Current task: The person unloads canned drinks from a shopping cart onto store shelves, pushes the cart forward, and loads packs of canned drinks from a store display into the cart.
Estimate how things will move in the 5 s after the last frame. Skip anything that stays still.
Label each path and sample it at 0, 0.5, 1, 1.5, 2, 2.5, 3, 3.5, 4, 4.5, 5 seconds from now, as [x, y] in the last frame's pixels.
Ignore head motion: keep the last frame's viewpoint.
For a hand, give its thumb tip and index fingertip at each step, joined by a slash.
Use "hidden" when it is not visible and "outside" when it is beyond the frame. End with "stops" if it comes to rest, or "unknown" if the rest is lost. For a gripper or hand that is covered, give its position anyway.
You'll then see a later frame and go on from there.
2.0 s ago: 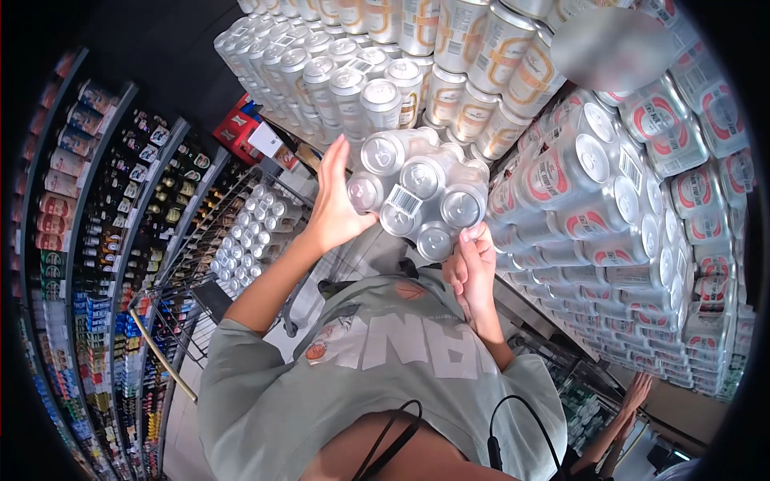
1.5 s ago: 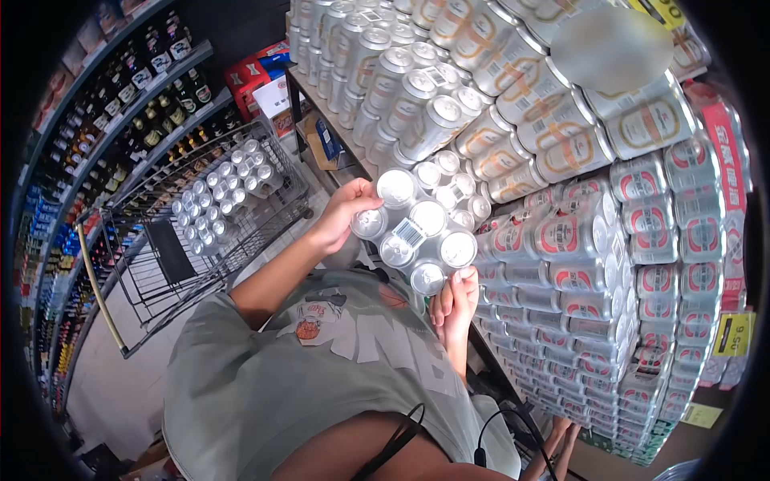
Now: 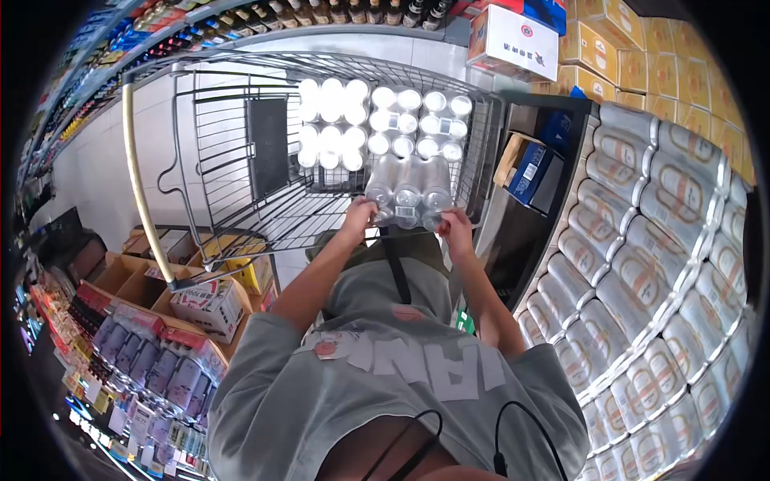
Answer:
six-pack of silver cans: [408, 198] [406, 180] [408, 171] stops
six-pack of silver cans: [617, 239] [617, 239] [617, 239] [617, 239] [617, 239] [617, 239] [617, 239] [617, 239] [617, 239] [597, 369] [594, 357]
wire shopping cart with yellow handle: [331, 156] [331, 156] [331, 156] [331, 156] [338, 135] [328, 138] [339, 119] [336, 125] [332, 153] [324, 136] [324, 136]
left hand: [376, 210]/[374, 203] [378, 186]/[376, 181] [382, 180]/[382, 176] [390, 221]/[381, 206] [377, 227]/[363, 211] [363, 224]/[357, 211] [358, 215]/[352, 205] [347, 230]/[345, 211] [375, 266]/[372, 252] [372, 251]/[370, 244] [372, 228]/[372, 224]
right hand: [445, 212]/[444, 212] [438, 184]/[438, 187] [441, 177]/[438, 178] [435, 187]/[439, 179] [427, 207]/[423, 204] [430, 229]/[434, 222] [423, 311]/[414, 307] [443, 303]/[442, 296] [561, 434]/[601, 435] [581, 382]/[638, 363] [582, 376]/[638, 359]

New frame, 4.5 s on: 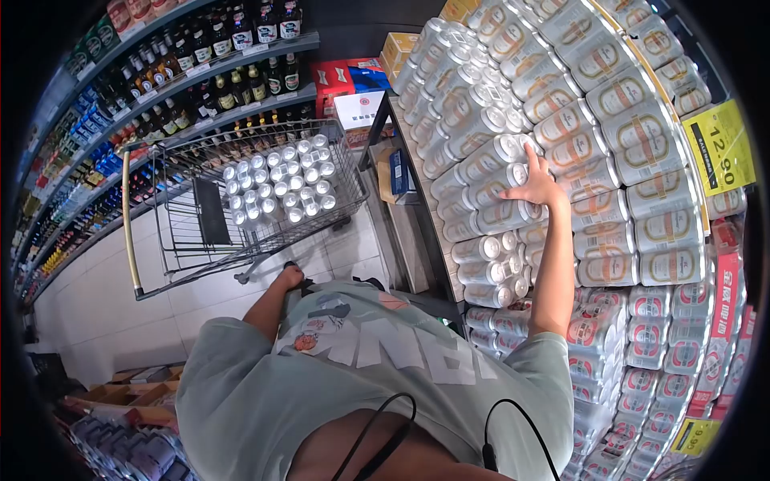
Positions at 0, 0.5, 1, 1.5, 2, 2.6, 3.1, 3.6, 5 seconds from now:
six-pack of silver cans: [505, 180] [505, 184] [461, 238] [302, 226] [219, 172] [223, 173] [228, 171] [227, 172] [235, 162]
left hand: [302, 274]/[301, 275] [294, 253]/[296, 255] [258, 290]/[256, 295] [240, 280]/[243, 281] [248, 347]/[254, 348] [248, 324]/[253, 324] [240, 317]/[244, 315] [243, 312]/[247, 312] [222, 263]/[226, 261]
right hand: [504, 199]/[530, 144] [506, 202]/[532, 146] [463, 254]/[483, 177] [303, 239]/[282, 180] [229, 173]/[200, 162] [233, 172]/[205, 165] [238, 170]/[209, 165] [236, 172]/[208, 165] [268, 204]/[263, 182]

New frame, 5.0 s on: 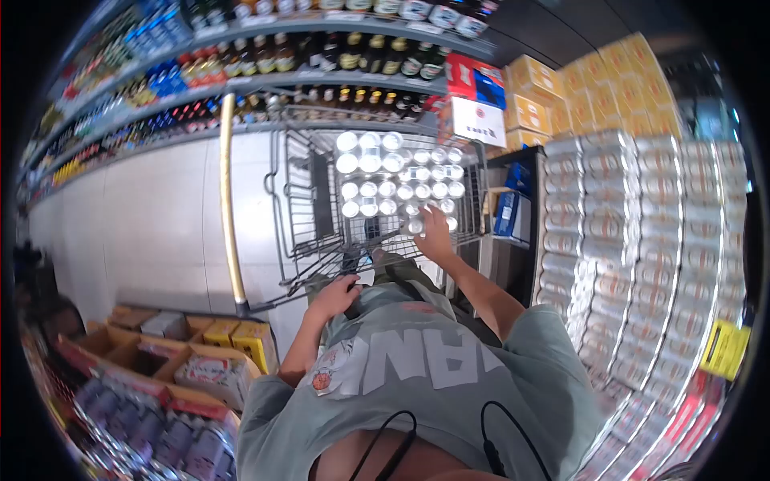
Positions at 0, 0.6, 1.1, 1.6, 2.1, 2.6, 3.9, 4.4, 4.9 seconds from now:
six-pack of silver cans: [610, 234] [610, 234] [613, 229] [609, 225] [611, 227] [611, 230] [609, 239] [526, 263] [374, 222]
left hand: [359, 289]/[356, 281] outside outside [671, 419]/[660, 429] [683, 394]/[684, 397] [676, 396]/[695, 399] [597, 343]/[596, 344] [454, 258]/[454, 250] [349, 230]/[368, 220]
right hand: [419, 234]/[422, 209] [556, 297]/[567, 287] [627, 240]/[649, 227] [614, 239]/[639, 210] [618, 239]/[642, 214] [620, 240]/[642, 216] [610, 253]/[635, 219] [547, 290]/[532, 241] [404, 239]/[366, 223]

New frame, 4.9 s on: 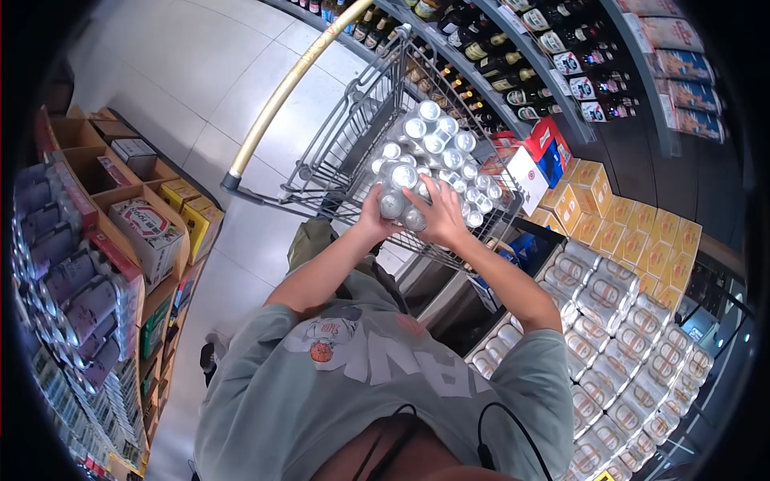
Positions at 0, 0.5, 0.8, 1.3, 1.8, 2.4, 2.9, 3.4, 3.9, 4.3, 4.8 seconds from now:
six-pack of silver cans: [407, 196] [406, 167] [413, 170] [418, 163] stops
six-pack of silver cans: [609, 294] [609, 294] [609, 294] [609, 294] [609, 294] [609, 294] [609, 294] [610, 295] [606, 289] [606, 287] [580, 283]
wire shopping cart with yellow handle: [397, 156] [397, 156] [397, 156] [397, 156] [411, 166] [416, 165] [415, 164] [422, 167] [424, 171] [431, 167] [427, 163]
left hand: [380, 186]/[401, 190] [383, 157]/[399, 163] [383, 156]/[399, 164] [374, 160]/[384, 171] [390, 241]/[385, 228] [384, 234]/[372, 221] [383, 224]/[373, 215] [385, 228]/[379, 219] [377, 220]/[376, 217] [374, 221]/[374, 219] [377, 225]/[381, 216]
right hand: [423, 230]/[406, 191] [413, 191]/[402, 156] [417, 191]/[405, 155] [399, 226]/[409, 205] [409, 315]/[410, 311] [417, 344]/[418, 343] [496, 313]/[499, 309] [623, 315]/[646, 319] [614, 302]/[638, 294] [613, 300]/[638, 290] [592, 299]/[617, 264]

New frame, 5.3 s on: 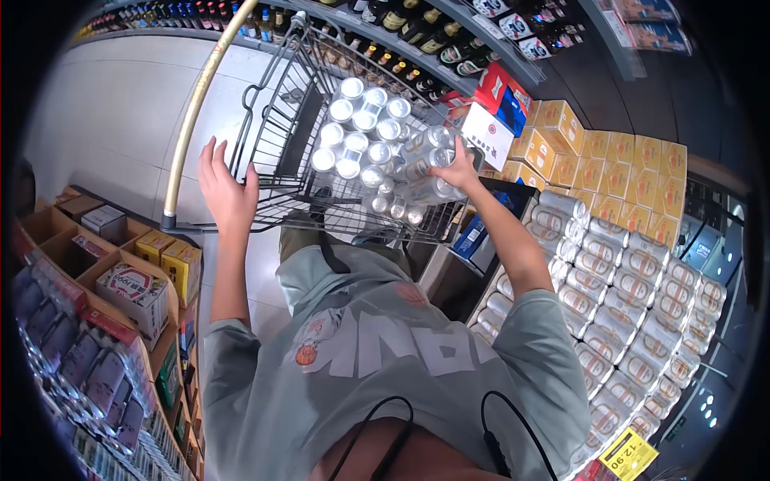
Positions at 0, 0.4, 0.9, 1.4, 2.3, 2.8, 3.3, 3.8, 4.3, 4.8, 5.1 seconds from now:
six-pack of silver cans: [431, 164] [421, 145] stops
six-pack of silver cans: [474, 373] [474, 373] [474, 373] [474, 373] [474, 373] [484, 386] [477, 374] [471, 377] [453, 354] [456, 287] [479, 222]
left hand: [247, 166]/[230, 143] [249, 165]/[239, 159] [248, 169]/[226, 151] [460, 267]/[472, 266] [484, 386]/[504, 392] [478, 381]/[500, 393] [472, 375]/[494, 382] [470, 381]/[492, 392] [445, 357]/[471, 357] [345, 180]/[352, 157] [243, 159]/[218, 143]
right hand: [430, 173]/[461, 136] [400, 152]/[442, 132] [415, 167]/[441, 154] [434, 290]/[434, 288] [457, 390]/[455, 389] [477, 403]/[500, 410] [468, 390]/[502, 387] [462, 393]/[496, 389] [446, 377]/[485, 358] [460, 313]/[492, 273] [482, 242]/[513, 208]

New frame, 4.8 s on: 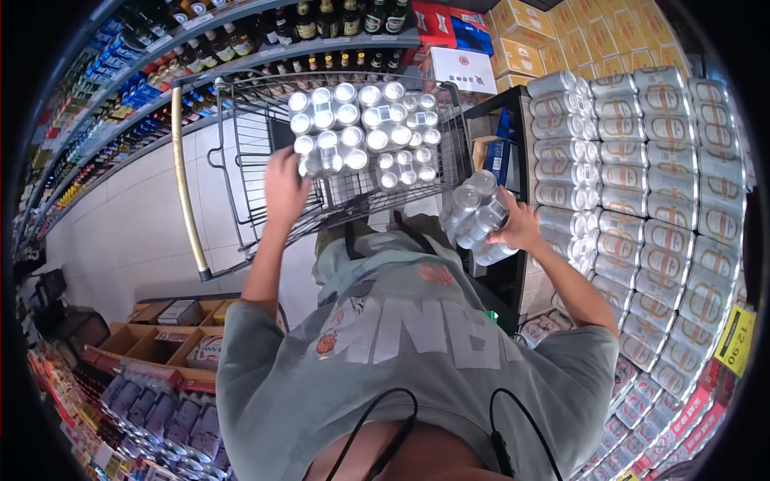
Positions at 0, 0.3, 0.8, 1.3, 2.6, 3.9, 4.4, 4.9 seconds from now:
six-pack of silver cans: [480, 218] [469, 145] [433, 108] stops
six-pack of silver cans: [568, 238] [568, 238] [568, 238] [568, 238] [568, 238] [548, 262] [456, 198] [415, 169]
left hand: [307, 174]/[300, 154] [237, 204]/[215, 203] [242, 208]/[240, 207] [241, 204]/[240, 204] [488, 217]/[490, 215] [550, 251]/[546, 244] [430, 209]/[423, 206] [390, 180]/[383, 176]
right hand: [492, 241]/[505, 185] [476, 160]/[490, 113] [416, 118]/[448, 91] [425, 120]/[452, 100] [576, 275]/[571, 275] [565, 285]/[564, 295] [494, 205]/[504, 208] [441, 162]/[450, 162]

